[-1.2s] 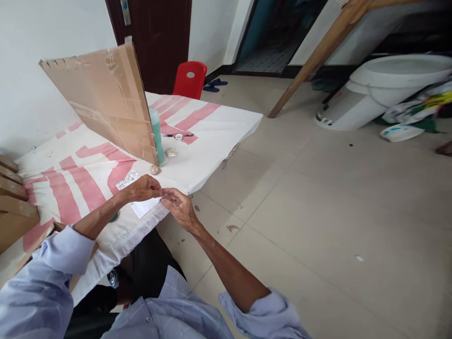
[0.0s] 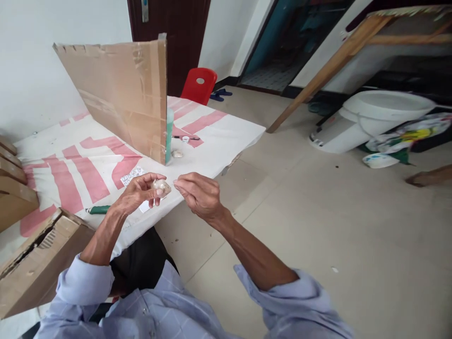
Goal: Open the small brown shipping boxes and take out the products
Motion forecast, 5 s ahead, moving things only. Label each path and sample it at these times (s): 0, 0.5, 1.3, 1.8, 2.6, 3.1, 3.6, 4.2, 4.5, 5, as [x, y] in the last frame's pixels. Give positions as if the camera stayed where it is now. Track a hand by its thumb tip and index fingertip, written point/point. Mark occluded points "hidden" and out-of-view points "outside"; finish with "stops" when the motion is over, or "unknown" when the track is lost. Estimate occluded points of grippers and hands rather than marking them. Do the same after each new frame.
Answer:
small brown shipping box with torn flaps: [42, 262] [42, 262] [42, 262] [42, 262] [42, 262] [42, 262] [42, 262] [46, 285] [47, 287] [44, 291]
crumpled ball of tape: [162, 189] [139, 209] [131, 213] [129, 184] [139, 195] [158, 173] [158, 182] stops
left hand: [165, 192]/[165, 179] [143, 210]/[146, 199] [132, 215]/[136, 202] [125, 181]/[126, 179] [140, 196]/[143, 190] [83, 243]/[81, 233] outside outside/[18, 289] outside/[18, 297] outside/[20, 300]
right hand: [177, 185]/[169, 186] [150, 205]/[144, 208] [149, 203]/[140, 205] [134, 184]/[135, 193] [138, 198]/[139, 200] [159, 170]/[160, 174] [156, 174]/[158, 176] [81, 254]/[88, 242] [82, 255]/[89, 243] [75, 256]/[73, 248]

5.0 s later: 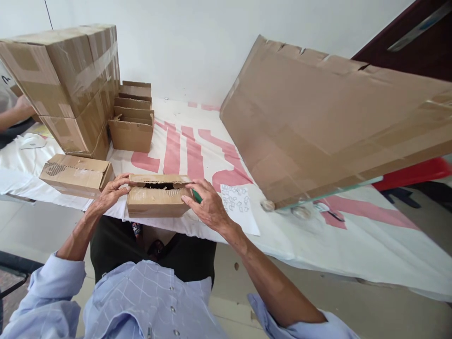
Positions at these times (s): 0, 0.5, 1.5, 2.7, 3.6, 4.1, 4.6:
small brown shipping box with torn flaps: [158, 197] [161, 197] [159, 198] [158, 197] [164, 194] [170, 189] [152, 161]
teal printed product packet: hidden hidden [157, 194] [157, 194] [187, 158] [209, 142] [235, 138]
left hand: [134, 189]/[136, 187] [130, 183]/[136, 180] [150, 203]/[144, 183] [135, 208]/[119, 173] [130, 183]/[117, 148] [159, 199]/[178, 187] [143, 160]/[152, 154]
right hand: [183, 195]/[181, 188] [185, 197]/[182, 188] [170, 213]/[174, 202] [174, 195]/[174, 192] [206, 138]/[210, 139] [234, 121]/[238, 127] [272, 113]/[269, 123]

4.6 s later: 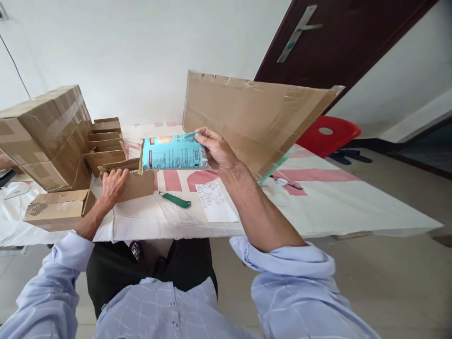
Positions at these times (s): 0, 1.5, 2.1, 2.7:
teal printed product packet: [174, 153] [149, 203] [145, 197] [141, 176]
left hand: [121, 184]/[128, 177] [140, 214]/[135, 202] [135, 203]/[132, 199] [121, 184]/[121, 177]
right hand: [190, 132]/[195, 138] [165, 200]/[162, 203] [156, 191]/[159, 197] unknown

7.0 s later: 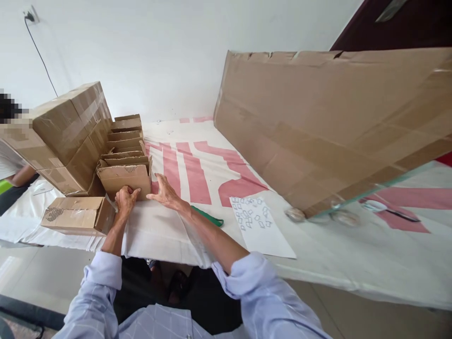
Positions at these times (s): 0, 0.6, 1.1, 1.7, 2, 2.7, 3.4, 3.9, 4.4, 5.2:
small brown shipping box with torn flaps: [126, 179] [129, 160] stops
small brown taped shipping box: [78, 216] [78, 216] [78, 216] [85, 218] [118, 220] [140, 221] [148, 226] [152, 228] [151, 227] [153, 224]
green utility knife: [208, 218] [208, 218] [208, 218] [195, 213] [196, 212] [209, 225] [195, 206] [149, 216] [149, 214] [201, 216]
left hand: [138, 190]/[134, 195] [141, 168]/[137, 172] [148, 170]/[144, 167] [59, 210]/[54, 211] [93, 215]/[86, 210] [115, 222]/[114, 216] [125, 235]/[126, 216] [128, 237]/[129, 216] [128, 236]/[129, 216] [117, 228]/[125, 209]
right hand: [149, 199]/[152, 175] [173, 222]/[169, 211] [173, 219]/[170, 211] [194, 214]/[194, 210] [198, 216]/[198, 214] [178, 215]/[174, 209] [201, 209]/[198, 210] [153, 214]/[155, 219] [149, 212]/[162, 215] [204, 219]/[202, 215]

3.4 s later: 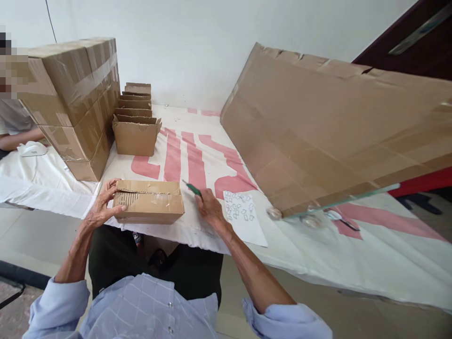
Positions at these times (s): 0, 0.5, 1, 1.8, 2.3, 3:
green utility knife: [194, 190] [161, 189] [159, 188] [197, 200] [195, 198] hidden
left hand: [127, 206]/[128, 189] [130, 208]/[131, 190] [130, 207]/[130, 189] [122, 197]/[128, 182] [126, 195]/[129, 177] [126, 193]/[132, 181]
right hand: [198, 194]/[194, 194] [161, 189]/[161, 195] [156, 187]/[167, 192] [198, 203]/[196, 200] [181, 195]/[178, 188] [183, 191]/[180, 192]

